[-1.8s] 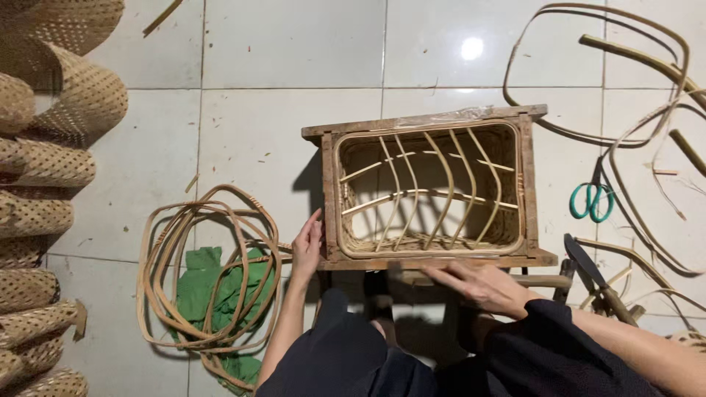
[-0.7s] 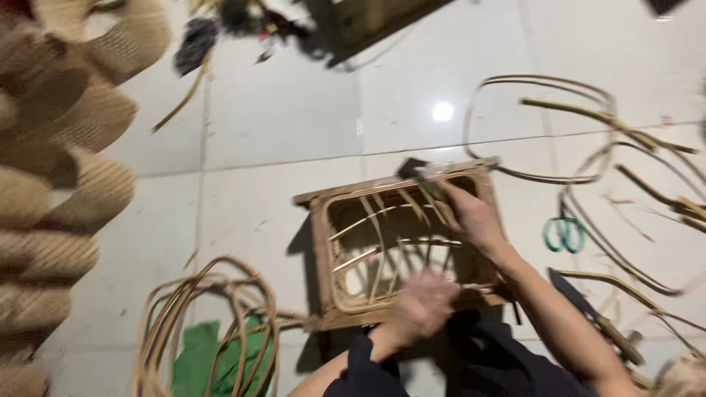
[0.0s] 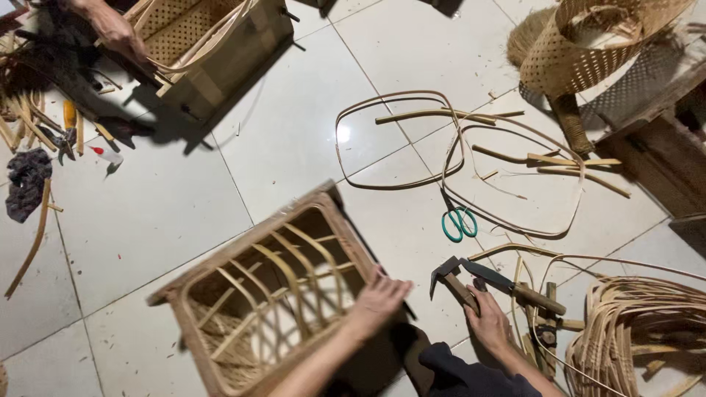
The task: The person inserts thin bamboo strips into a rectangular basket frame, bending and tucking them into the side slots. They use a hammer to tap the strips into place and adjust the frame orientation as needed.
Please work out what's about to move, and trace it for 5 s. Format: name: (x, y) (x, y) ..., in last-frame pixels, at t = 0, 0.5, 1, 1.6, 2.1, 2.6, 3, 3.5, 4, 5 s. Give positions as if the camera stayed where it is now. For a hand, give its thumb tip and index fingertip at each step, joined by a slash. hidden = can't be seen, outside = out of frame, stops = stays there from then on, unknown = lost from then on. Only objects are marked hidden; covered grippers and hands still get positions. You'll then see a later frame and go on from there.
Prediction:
wooden basket frame with bamboo ribs: (276, 298) (135, 252) (110, 238) (127, 227) (128, 218) (95, 244) stops
rounded rectangular bamboo hoop: (399, 140) (399, 140) (396, 140) (491, 223) hidden hidden hidden hidden hidden hidden
thin pale bamboo hoop: (513, 176) (513, 176) (512, 179) (612, 236) (524, 262) (524, 262) hidden hidden hidden hidden
long curved bamboo strip: (436, 112) (436, 112) (436, 112) (436, 112) (436, 112) (431, 124) (457, 171) (499, 220) stops
short thin bamboo strip: (491, 115) (491, 115) (491, 115) (491, 115) (491, 115) (484, 112) (504, 164) hidden hidden hidden
left hand: (385, 296)/(409, 279) (228, 268)/(249, 247) (183, 283)/(174, 256) (194, 286)/(176, 250) (186, 289)/(170, 258) (194, 305)/(178, 282) (200, 297)/(183, 274) (211, 282)/(196, 260) (218, 276)/(201, 253) (219, 275)/(202, 253)
right hand: (465, 303)/(468, 281) (464, 283)/(464, 267) (430, 189)/(441, 176) (515, 294)/(514, 291) (498, 197)/(502, 176) (476, 157)/(476, 117) (496, 171)/(493, 166) (436, 270)/(423, 246) (446, 278)/(450, 270) (467, 302)/(467, 285)

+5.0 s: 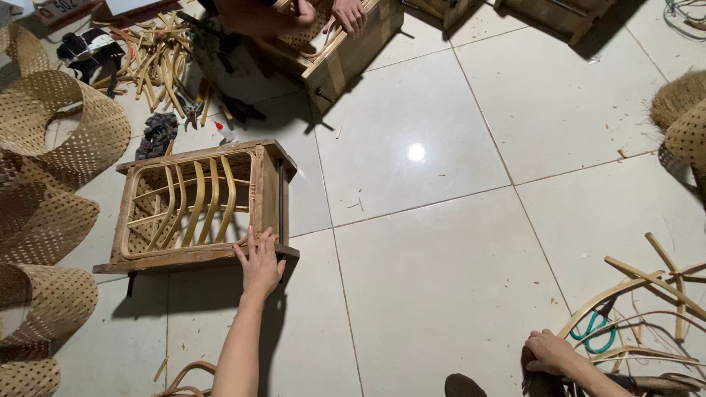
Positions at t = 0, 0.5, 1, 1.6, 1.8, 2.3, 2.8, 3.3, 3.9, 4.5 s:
wooden basket frame with woven lining: (331, 39) (331, 39) (331, 39) (331, 39) (331, 39) (331, 39) (437, 160) (504, 214) (516, 238) (476, 300)
left hand: (283, 262)/(275, 237) (282, 262)/(275, 237) (282, 262)/(274, 237) (282, 263)/(274, 237) (282, 263)/(274, 237) (280, 263)/(274, 235) (314, 231)/(312, 209) (400, 222)/(423, 199) (424, 205)/(433, 192) (387, 327)/(391, 321)
right hand: (527, 371)/(530, 351) (527, 369)/(528, 350) (526, 369)/(528, 350) (527, 369)/(527, 349) (526, 369)/(526, 349) (468, 275)/(468, 255) (417, 232)/(403, 209) (546, 298)/(523, 271) (477, 345)/(486, 317) outside/(524, 367)

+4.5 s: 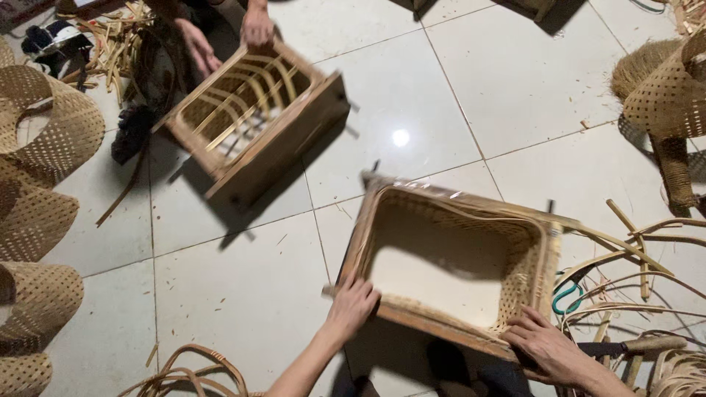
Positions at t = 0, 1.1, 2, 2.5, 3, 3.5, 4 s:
wooden basket frame with woven lining: (452, 270) (416, 291) (413, 290) (404, 290) (402, 290) (387, 289) (384, 289)
green-handled scissors: (568, 292) (568, 292) (568, 292) (568, 292) (568, 292) (551, 284) (552, 292)
left hand: (371, 302)/(374, 296) (331, 250)/(332, 243) (372, 258)/(363, 231) (428, 248)/(398, 226) (422, 246)/(396, 223) (375, 260)/(393, 240) (398, 251)/(399, 233)
right hand: (523, 356)/(501, 331) (419, 238)/(405, 232) (415, 295)/(414, 286) (395, 370)/(413, 364) (386, 365)/(400, 356) (545, 281)/(558, 274) (543, 287)/(573, 281)

